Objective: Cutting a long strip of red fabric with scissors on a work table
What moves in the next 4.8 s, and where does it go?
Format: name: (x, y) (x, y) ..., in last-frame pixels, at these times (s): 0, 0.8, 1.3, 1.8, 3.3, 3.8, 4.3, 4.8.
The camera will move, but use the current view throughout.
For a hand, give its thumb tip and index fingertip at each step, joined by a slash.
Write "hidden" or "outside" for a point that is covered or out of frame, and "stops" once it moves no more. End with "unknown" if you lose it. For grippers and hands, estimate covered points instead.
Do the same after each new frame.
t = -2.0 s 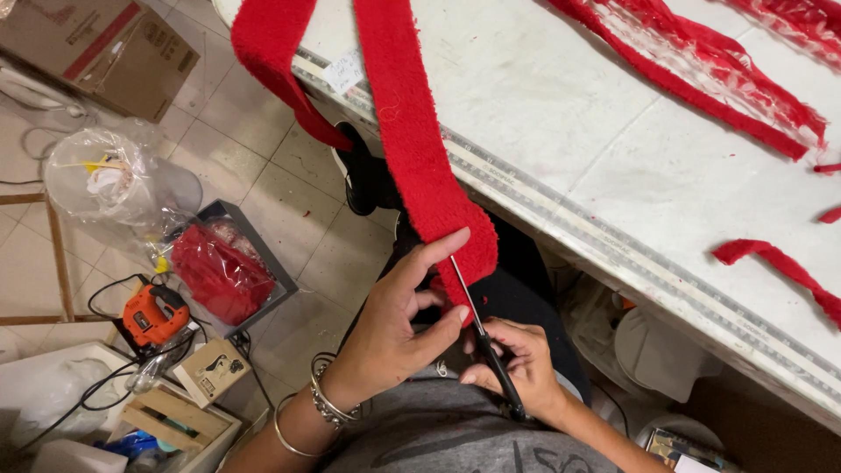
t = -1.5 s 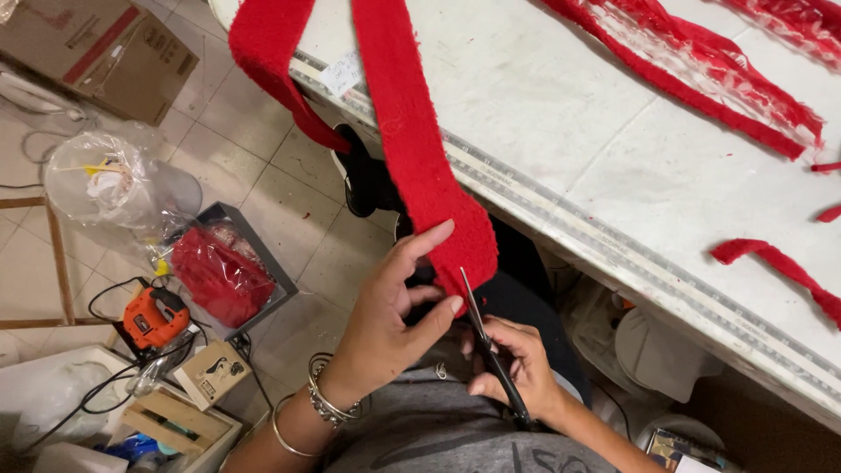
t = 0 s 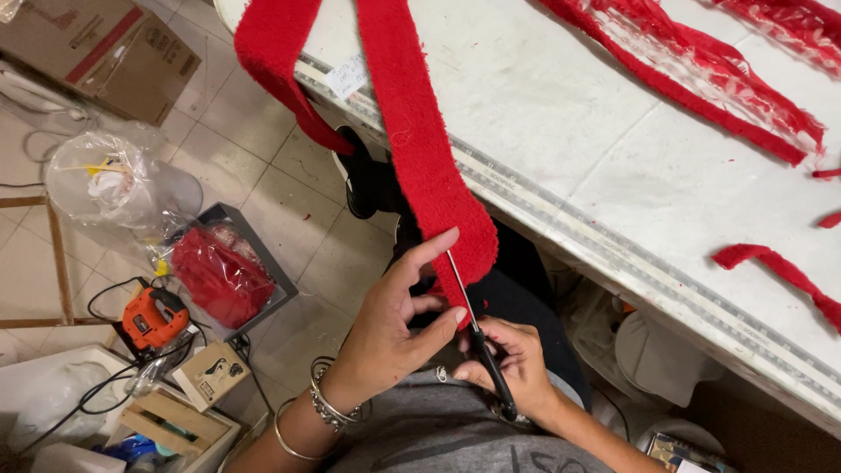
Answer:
black-handled scissors: (480, 339) (480, 339) (478, 336) (478, 336) (474, 327) stops
left hand: (464, 310)/(457, 235) (460, 305)/(447, 229) (463, 305)/(450, 230) (461, 304)/(450, 230) (458, 301)/(441, 224) (443, 279)/(439, 223) (455, 298)/(443, 230) (456, 300)/(434, 222)

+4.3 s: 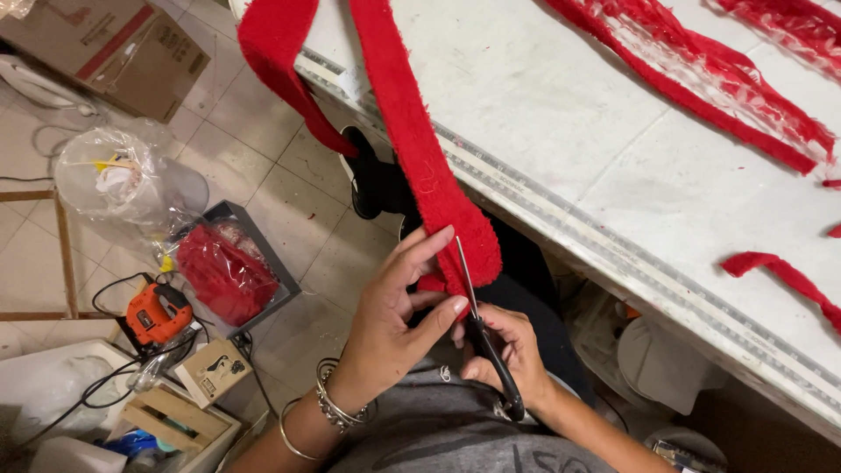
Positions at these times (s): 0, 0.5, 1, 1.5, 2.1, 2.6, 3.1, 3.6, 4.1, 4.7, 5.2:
left hand: (462, 300)/(451, 232) (463, 303)/(442, 224) (466, 303)/(445, 225) (445, 273)/(439, 220) (457, 293)/(444, 226) (457, 293)/(439, 222) (458, 292)/(437, 227) (432, 229)/(436, 205) (334, 199)/(345, 199) (401, 241)/(383, 185) (445, 280)/(446, 222)
right hand: (466, 374)/(458, 342) (458, 366)/(458, 343) (453, 364)/(461, 345) (450, 363)/(460, 346) (459, 361)/(454, 333) (451, 355)/(455, 337) (446, 353)/(456, 339) (444, 352)/(457, 338) (449, 352)/(462, 336) (446, 354)/(459, 340) (461, 374)/(456, 341)

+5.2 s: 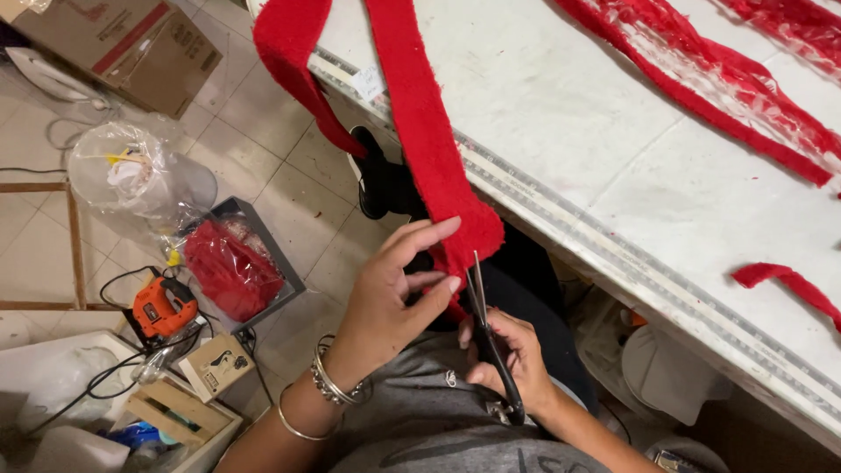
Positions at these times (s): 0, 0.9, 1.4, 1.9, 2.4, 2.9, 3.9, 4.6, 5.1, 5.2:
left hand: (455, 282)/(458, 223) (471, 306)/(458, 232) (474, 307)/(460, 233) (469, 307)/(458, 233) (471, 308)/(458, 229) (452, 275)/(445, 222) (461, 301)/(451, 240) stops
right hand: (469, 376)/(464, 343) (462, 372)/(461, 336) (460, 365)/(464, 339) (457, 364)/(465, 344) (457, 363)/(465, 346) (452, 367)/(464, 349) stops

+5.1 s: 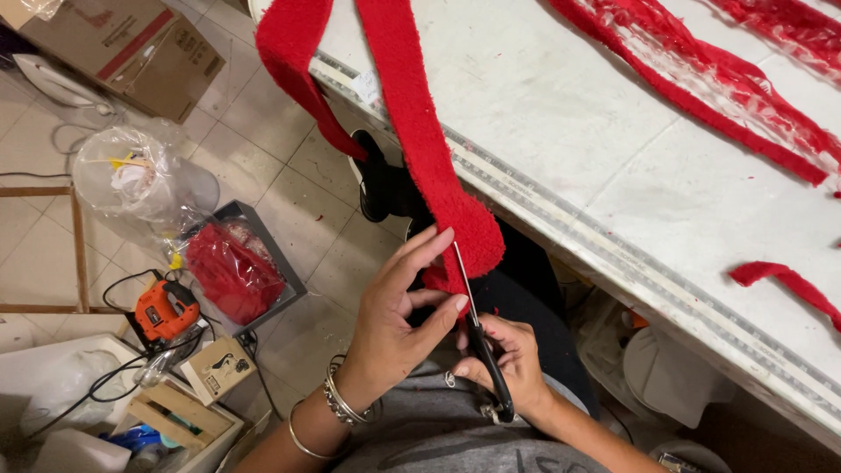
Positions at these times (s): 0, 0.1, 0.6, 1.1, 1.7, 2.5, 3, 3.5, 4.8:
left hand: (461, 299)/(452, 235) (462, 299)/(453, 236) (454, 283)/(448, 224) (451, 287)/(450, 228) (458, 303)/(450, 230) (459, 307)/(450, 233) (458, 305)/(447, 232) (445, 288)/(439, 225) (461, 306)/(448, 233)
right hand: (455, 368)/(462, 350) (455, 369)/(463, 350) (451, 368)/(463, 353) (470, 384)/(460, 351) (459, 378)/(456, 344) (451, 372)/(459, 352) (447, 372)/(458, 352) (462, 383)/(458, 356) (452, 371)/(461, 352)

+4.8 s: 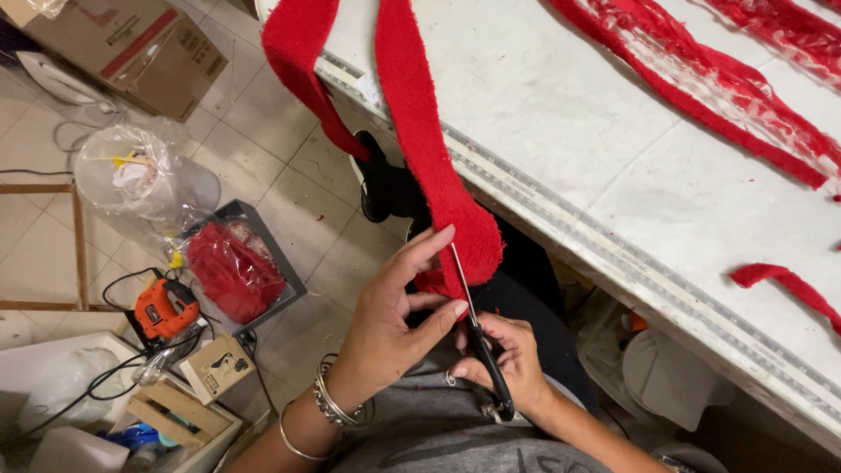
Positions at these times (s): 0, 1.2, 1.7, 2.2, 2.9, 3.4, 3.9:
black-handled scissors: (477, 334) (480, 348) (481, 345) (481, 343) (481, 341) (486, 348) (482, 339)
left hand: (464, 304)/(452, 232) (461, 308)/(465, 232) (462, 316)/(468, 236) (463, 316)/(469, 236) (468, 311)/(470, 234) (463, 299)/(457, 221) (470, 311)/(463, 232)
right hand: (454, 369)/(462, 351) (473, 395)/(464, 361) (464, 388)/(464, 355) (460, 382)/(465, 360) (457, 378)/(466, 360) (475, 395)/(469, 364) (461, 382)/(463, 352)

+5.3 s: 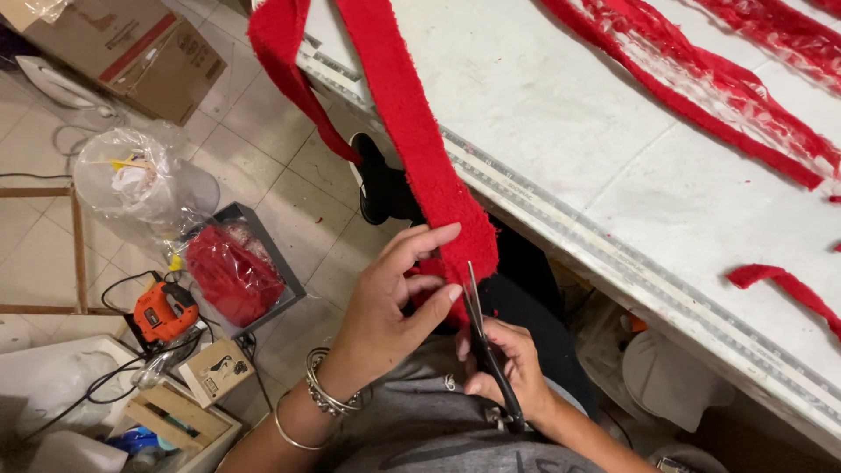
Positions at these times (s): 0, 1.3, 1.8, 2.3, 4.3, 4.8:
black-handled scissors: (484, 346) (482, 330) (492, 329) (502, 339) (516, 319) (517, 323)
long red fabric strip: (414, 127) (413, 126) (399, 92) (383, 72) hidden hidden
left hand: (457, 287)/(459, 231) (471, 303)/(462, 225) (329, 130)/(284, 91) outside unknown
right hand: (468, 387)/(463, 356) (457, 369)/(464, 347) (467, 369)/(474, 348) (473, 373)/(481, 350) (489, 349)/(495, 324) (489, 350)/(494, 326)

